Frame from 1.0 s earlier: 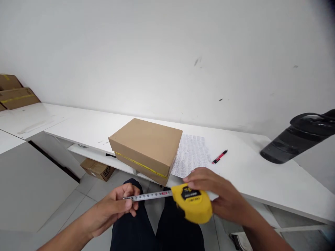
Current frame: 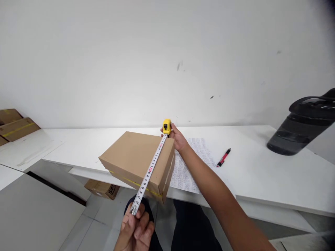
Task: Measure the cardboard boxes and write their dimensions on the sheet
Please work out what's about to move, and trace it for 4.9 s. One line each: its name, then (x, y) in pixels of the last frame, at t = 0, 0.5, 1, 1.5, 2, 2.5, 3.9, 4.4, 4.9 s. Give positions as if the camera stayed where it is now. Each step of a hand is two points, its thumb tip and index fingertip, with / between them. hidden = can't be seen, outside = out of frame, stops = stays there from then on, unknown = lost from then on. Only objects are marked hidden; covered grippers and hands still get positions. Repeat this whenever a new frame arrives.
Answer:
yellow tape measure: (167, 127) (165, 128) (165, 128) (166, 130) (166, 129) (164, 128) (293, 182) outside (156, 238)
left hand: (133, 213)/(135, 217) (146, 182)/(141, 186) (141, 176)/(138, 176) (145, 181)/(145, 177) (146, 189)/(150, 179) (147, 186)/(150, 181) outside outside (144, 239)/(155, 233)
right hand: (170, 121)/(166, 124) (167, 123)/(166, 125) (168, 123)/(166, 126) (170, 124)/(167, 127) (170, 124)/(168, 121) (159, 129)/(163, 122) (252, 188)/(298, 176) outside/(213, 250) (240, 158)/(230, 144)

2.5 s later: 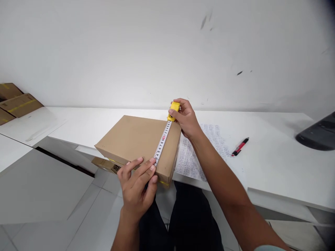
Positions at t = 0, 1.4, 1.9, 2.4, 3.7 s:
yellow tape measure: (174, 110) outside outside (155, 214) hidden
red and black pen: (240, 146) (240, 146) (240, 146) (240, 146) (268, 146)
left hand: (151, 174)/(156, 169) outside (232, 250)/(238, 241) (145, 214)/(155, 209) (155, 189)/(154, 186)
right hand: (168, 111)/(172, 103) (292, 192)/outside (193, 249)/(214, 234) (259, 149)/(250, 133) (235, 144)/(249, 154)

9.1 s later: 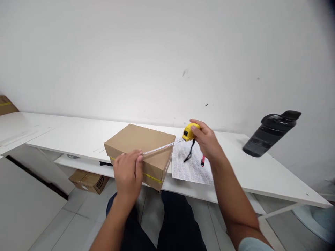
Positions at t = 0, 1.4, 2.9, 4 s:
cardboard box with yellow tape: (141, 152) (141, 152) (141, 152) (137, 196)
yellow tape measure: (191, 131) (206, 143) (186, 135) (193, 139)
left hand: (139, 157)/(142, 153) (131, 124)/(128, 126) (135, 124)/(128, 129) (170, 156)/(164, 138)
right hand: (191, 127)/(190, 121) (201, 145)/(210, 134) (182, 138)/(187, 127) (196, 137)/(201, 132)

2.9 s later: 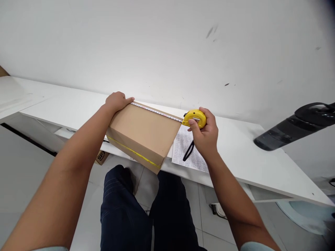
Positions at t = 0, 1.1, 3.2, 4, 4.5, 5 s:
cardboard box with yellow tape: (142, 135) (132, 177) (146, 123) stops
yellow tape measure: (195, 119) (203, 124) hidden (156, 230) (151, 224) (149, 221)
left hand: (134, 99)/(125, 105) (171, 141)/(166, 120) unknown
right hand: (190, 121)/(197, 108) (208, 122)/(215, 116) (176, 206)/(175, 186) (181, 190)/(177, 193) (182, 186)/(176, 190) (181, 186)/(176, 191)

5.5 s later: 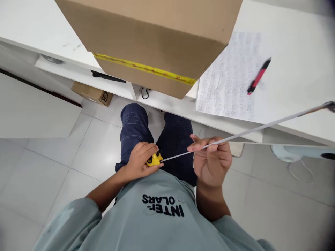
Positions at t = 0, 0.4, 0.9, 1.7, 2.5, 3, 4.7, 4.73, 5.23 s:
yellow tape measure: (155, 160) (161, 158) (156, 155) (158, 156) (157, 158) (162, 164) (220, 130) (260, 108) outside
left hand: (162, 164)/(160, 148) (169, 166)/(161, 149) (164, 158)/(161, 148) (166, 166)/(159, 145) (165, 170)/(154, 147) (167, 176)/(164, 161) (97, 105)/(100, 114) (70, 76)/(82, 94) outside
right hand: (212, 143)/(208, 143) (209, 147)/(205, 148) (198, 135)/(195, 138) (161, 170)/(164, 142) (165, 158)/(159, 147) (164, 149)/(160, 151) unknown

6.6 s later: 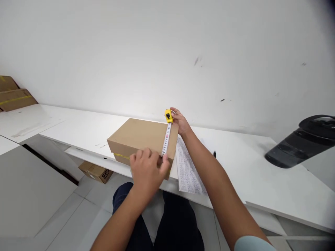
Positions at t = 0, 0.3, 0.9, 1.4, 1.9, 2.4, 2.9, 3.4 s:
cardboard box with yellow tape: (142, 143) (142, 143) (142, 143) (142, 143) (153, 148) (150, 152) stops
yellow tape measure: (169, 116) (171, 117) (196, 120) (173, 204) (213, 190) (201, 142) (193, 191) (167, 151)
left hand: (161, 155)/(156, 160) (155, 148)/(147, 136) (151, 169)/(155, 168) (134, 177)/(116, 161) (115, 166)/(109, 144) (135, 182)/(111, 152) (140, 154)/(142, 155) (137, 127)/(137, 128)
right hand: (170, 114)/(171, 109) (173, 116)/(175, 110) (197, 122)/(202, 109) (171, 205)/(176, 169) (214, 194)/(200, 161) (194, 142)/(202, 135) (178, 196)/(210, 186) (163, 152)/(173, 138)

